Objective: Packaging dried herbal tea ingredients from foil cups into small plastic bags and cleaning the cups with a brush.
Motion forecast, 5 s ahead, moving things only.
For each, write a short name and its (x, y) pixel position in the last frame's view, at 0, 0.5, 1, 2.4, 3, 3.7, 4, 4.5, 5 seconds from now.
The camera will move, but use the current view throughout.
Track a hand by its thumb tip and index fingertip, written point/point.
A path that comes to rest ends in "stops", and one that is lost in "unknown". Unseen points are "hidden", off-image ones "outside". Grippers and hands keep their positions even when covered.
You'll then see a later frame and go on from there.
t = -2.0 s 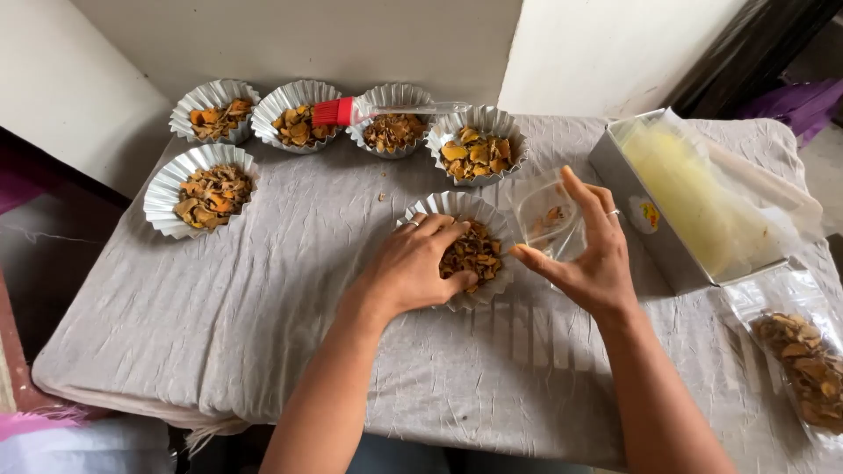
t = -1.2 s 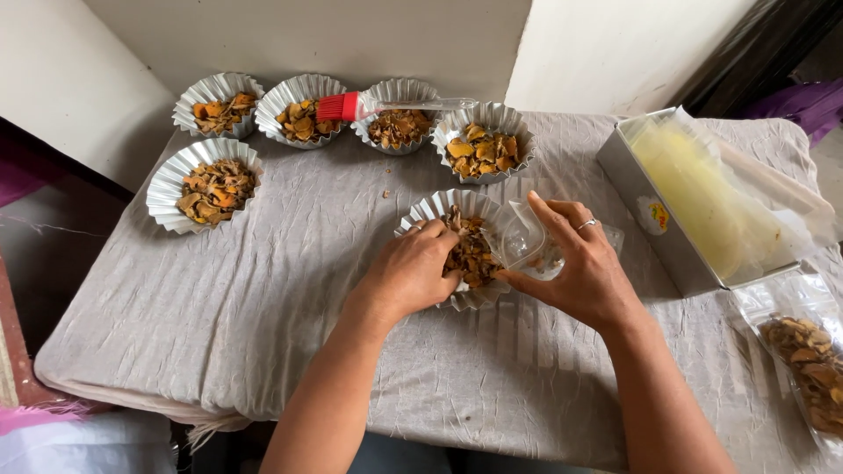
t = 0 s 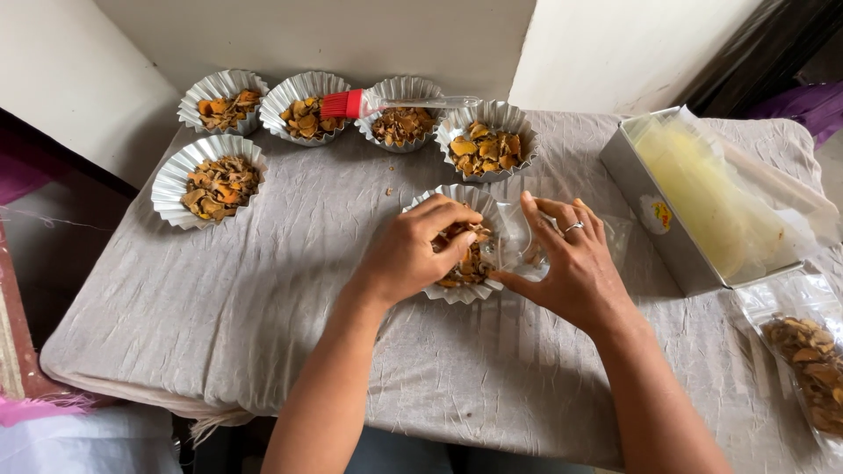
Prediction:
small clear zip bag: (543, 237) (534, 244) (538, 242) (500, 192) (500, 196) (549, 245) (595, 229) (546, 246) (543, 244)
left hand: (469, 238)/(478, 225) (479, 235)/(502, 223) (519, 286)/(509, 245) (452, 198)/(464, 188) (446, 204)/(444, 216) (493, 266)/(507, 228) (455, 216)/(452, 193) (475, 280)/(476, 238) (454, 259)/(464, 245)
right hand: (499, 278)/(524, 194) (489, 280)/(516, 197) (493, 269)/(528, 194) (563, 212)/(561, 219) (581, 204)/(575, 215) (519, 269)/(552, 210) (589, 268)/(602, 192) (541, 285)/(548, 198) (516, 278)/(532, 199)

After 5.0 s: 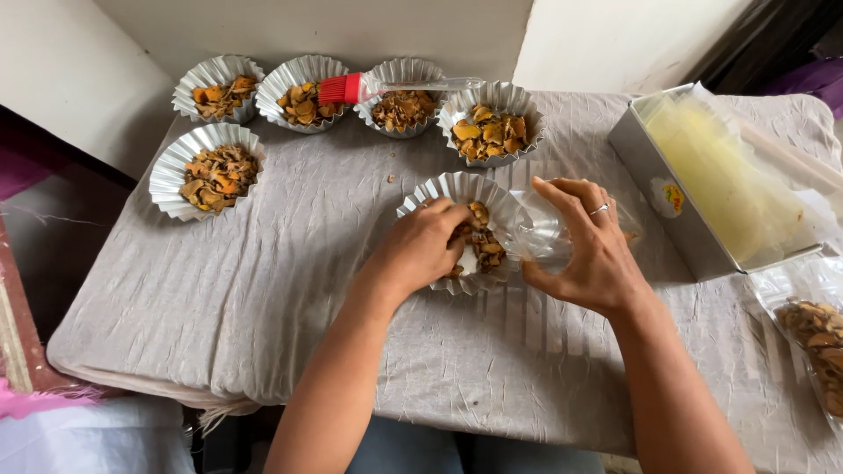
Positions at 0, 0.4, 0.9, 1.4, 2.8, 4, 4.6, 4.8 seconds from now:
small clear zip bag: (548, 229) (543, 229) (544, 222) (558, 205) (545, 228) (541, 213) (537, 214) (545, 211)
left hand: (457, 246)/(467, 232) (475, 235)/(486, 212) (473, 228)/(502, 198) (495, 256)/(489, 252) (462, 232)/(466, 208) (457, 252)/(449, 211) (449, 256)/(463, 252) (456, 246)/(481, 232)
right hand: (520, 264)/(536, 183) (502, 262)/(516, 182) (498, 249)/(537, 168) (525, 234)/(581, 156) (509, 266)/(538, 178) (506, 245)/(567, 169) (501, 249)/(555, 176) (513, 237)/(567, 175)

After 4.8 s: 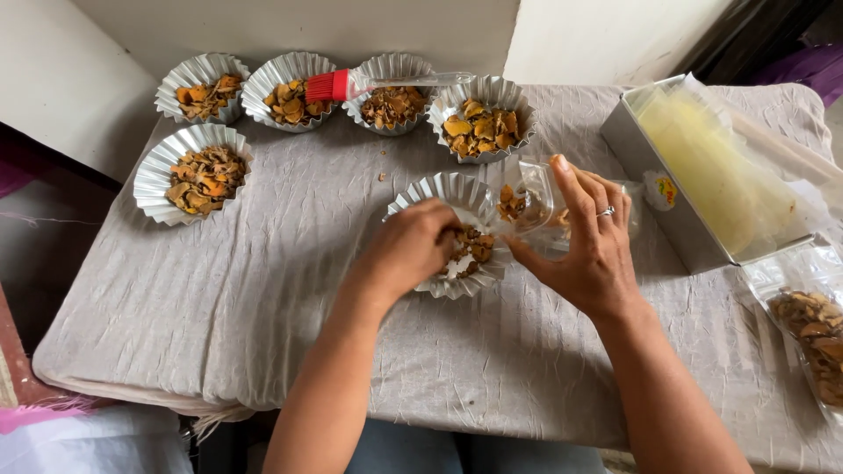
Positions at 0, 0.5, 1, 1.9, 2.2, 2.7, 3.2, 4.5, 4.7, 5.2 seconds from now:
small clear zip bag: (537, 205) (528, 214) (572, 194) (570, 190) (569, 192) (561, 194) (558, 195) (544, 205) stops
left hand: (449, 243)/(473, 228) (473, 220)/(477, 208) (451, 196)/(453, 178) (449, 266)/(450, 286) (454, 266)/(445, 283) (469, 240)/(440, 198) (449, 253)/(439, 234) (439, 221)/(447, 199) (419, 277)/(440, 227) (426, 250)/(443, 253)
right hand: (506, 232)/(558, 169) (481, 250)/(512, 181) (535, 219)/(656, 141) (529, 215)/(645, 137) (526, 215)/(640, 137) (519, 219)/(623, 138) (514, 224)/(614, 143) (504, 242)/(587, 151) (504, 242)/(579, 150) (505, 241)/(576, 151)

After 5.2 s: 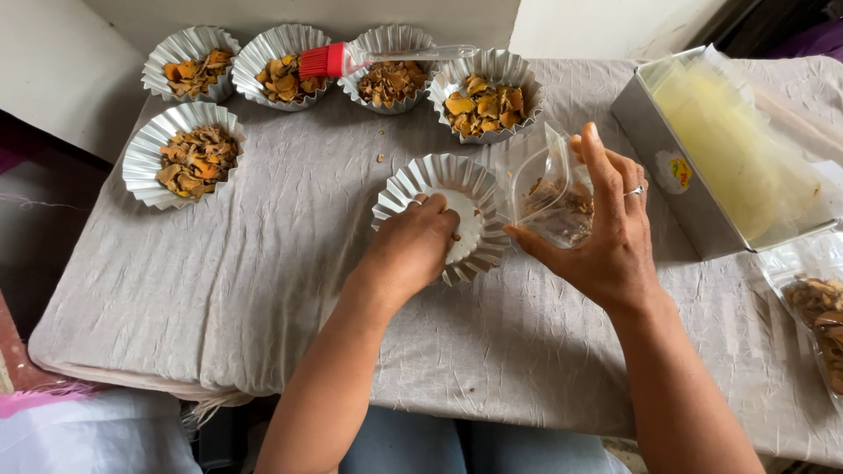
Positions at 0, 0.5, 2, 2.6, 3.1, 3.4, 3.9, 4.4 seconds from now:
small clear zip bag: (551, 192) (547, 192) (555, 190) (554, 191) (553, 195) (513, 217) (525, 225) (573, 167)
left hand: (429, 237)/(446, 240) (417, 229)/(447, 204) (415, 226)/(428, 223) (414, 243)/(438, 237) (430, 207)/(439, 203) (478, 218)/(492, 198) (479, 222)/(492, 203) (480, 206)/(481, 170)
right hand: (511, 230)/(591, 134) (510, 230)/(582, 139) (513, 225)/(604, 133) (511, 227)/(592, 140) (510, 231)/(583, 147) (478, 260)/(529, 173) (543, 231)/(615, 130) (641, 158)/(641, 156)

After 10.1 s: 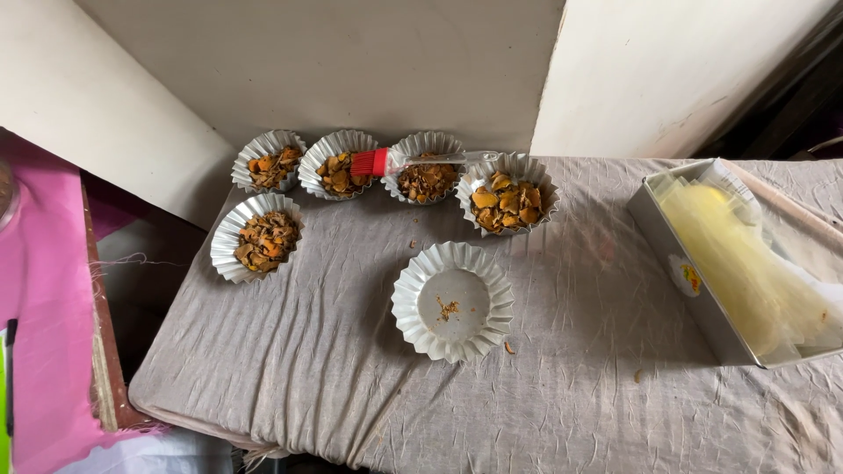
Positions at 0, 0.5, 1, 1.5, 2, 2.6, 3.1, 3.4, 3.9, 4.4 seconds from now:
fluted foil cup: (452, 302) (452, 302) (452, 302) (485, 299) (594, 304) (583, 304) (583, 304) (583, 304) (597, 298) (574, 286)
fluted foil cup of brown and orange herbs: (257, 237) (257, 237) (252, 230) (355, 283) (465, 299) (465, 297) (465, 297) (465, 297) (467, 295) (447, 268)
fluted foil cup of yellow slices: (507, 195) (507, 195) (507, 195) (507, 195) (507, 195) (530, 177) stops

